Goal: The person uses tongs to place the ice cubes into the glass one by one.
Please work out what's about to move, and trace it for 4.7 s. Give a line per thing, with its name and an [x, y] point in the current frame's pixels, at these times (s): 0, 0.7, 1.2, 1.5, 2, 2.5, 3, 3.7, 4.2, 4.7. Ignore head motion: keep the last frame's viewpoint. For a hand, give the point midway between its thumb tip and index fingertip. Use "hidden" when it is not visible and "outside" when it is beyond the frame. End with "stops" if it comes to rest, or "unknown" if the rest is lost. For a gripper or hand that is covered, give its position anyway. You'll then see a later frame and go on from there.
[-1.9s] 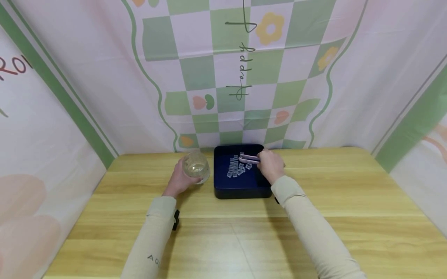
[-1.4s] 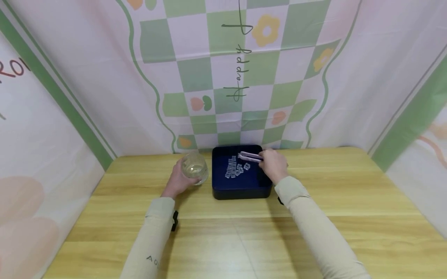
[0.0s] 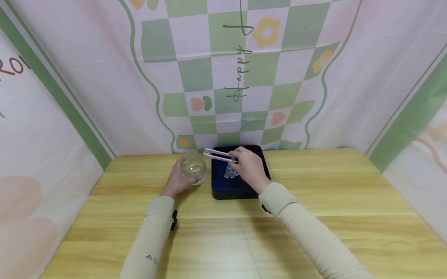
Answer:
pink tongs: [219, 155] [211, 163] [210, 164] [211, 164] [218, 158] [240, 159] [253, 163] [256, 166] stops
clear ice cube: [206, 152] [197, 160] [196, 163] hidden hidden hidden hidden hidden hidden hidden
right hand: [238, 159] [229, 166] [228, 167] [229, 167] [236, 161] [259, 161] [272, 165] [275, 170] stops

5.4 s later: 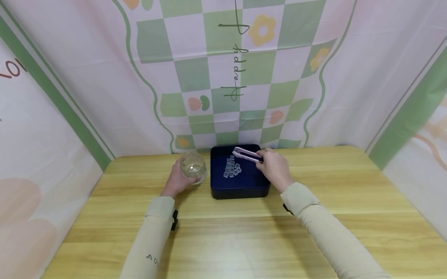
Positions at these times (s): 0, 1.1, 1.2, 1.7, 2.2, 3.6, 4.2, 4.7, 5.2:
pink tongs: [248, 154] [217, 155] [214, 157] [211, 162] [211, 163] [213, 164] [223, 156] [242, 151] [248, 155]
clear ice cube: [236, 151] [203, 151] [200, 153] [197, 159] [198, 161] hidden hidden hidden hidden
right hand: [266, 159] [236, 159] [233, 160] [229, 165] [229, 167] [231, 167] [240, 160] [259, 156] [264, 159]

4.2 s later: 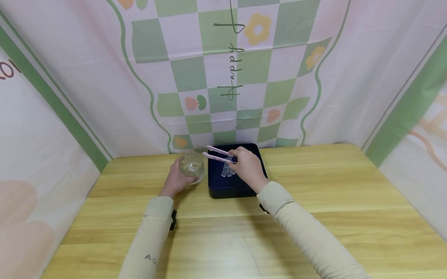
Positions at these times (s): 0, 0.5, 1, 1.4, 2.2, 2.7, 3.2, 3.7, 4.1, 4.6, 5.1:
pink tongs: [221, 155] [239, 150] [245, 154] [245, 159] [244, 164] [245, 166] [244, 165] [244, 158] [242, 150] [230, 149] [214, 155]
clear ice cube: hidden [235, 165] [235, 165] [235, 165] [235, 165] [235, 164] [235, 164] [233, 155] [230, 145] [217, 145] [200, 151]
right hand: [238, 159] [256, 155] [262, 158] [263, 162] [262, 166] [262, 167] [262, 167] [262, 161] [260, 154] [248, 154] [232, 159]

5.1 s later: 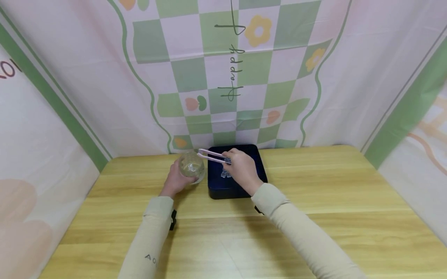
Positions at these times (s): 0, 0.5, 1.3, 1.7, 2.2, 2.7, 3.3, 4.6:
pink tongs: [214, 156] [207, 161] [210, 162] [222, 158] [240, 161] [250, 168] [251, 172] [252, 164]
clear ice cube: [200, 152] [193, 159] hidden hidden hidden hidden hidden hidden
clear ice cube: [239, 173] [239, 173] [239, 173] [239, 173] [239, 173] [239, 173] [240, 173] [240, 163]
right hand: [232, 160] [225, 164] [228, 164] [240, 160] [259, 163] [271, 168] [270, 172] [271, 166]

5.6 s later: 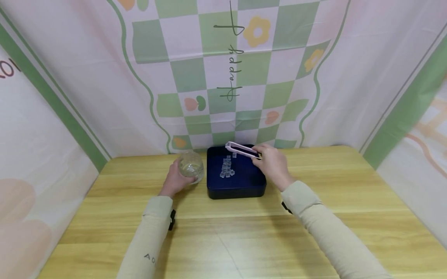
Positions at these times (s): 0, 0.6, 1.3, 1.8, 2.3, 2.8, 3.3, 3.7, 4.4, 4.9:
pink tongs: [242, 150] [216, 155] [208, 162] [209, 163] [213, 159] [237, 152] [242, 155] stops
clear ice cube: [228, 146] [202, 151] [194, 159] hidden hidden hidden hidden hidden hidden hidden
right hand: [262, 154] [235, 158] [227, 164] [227, 166] [231, 163] [253, 157] [259, 163] stops

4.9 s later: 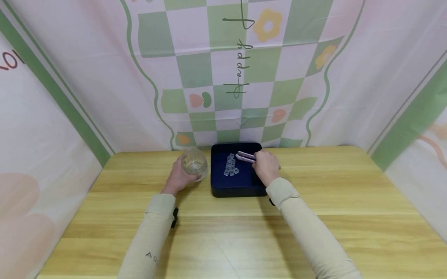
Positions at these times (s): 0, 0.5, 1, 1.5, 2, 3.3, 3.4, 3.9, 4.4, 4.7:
pink tongs: [247, 157] [249, 152] [250, 150] [244, 148] [227, 150] [208, 163] [208, 163] [219, 154] [239, 159] [246, 165]
clear ice cube: [238, 154] [238, 147] [238, 146] [232, 144] [212, 146] [195, 160] hidden hidden hidden hidden
right hand: [265, 162] [267, 156] [268, 155] [262, 153] [245, 155] [227, 166] [227, 166] [237, 158] [258, 162] [265, 168]

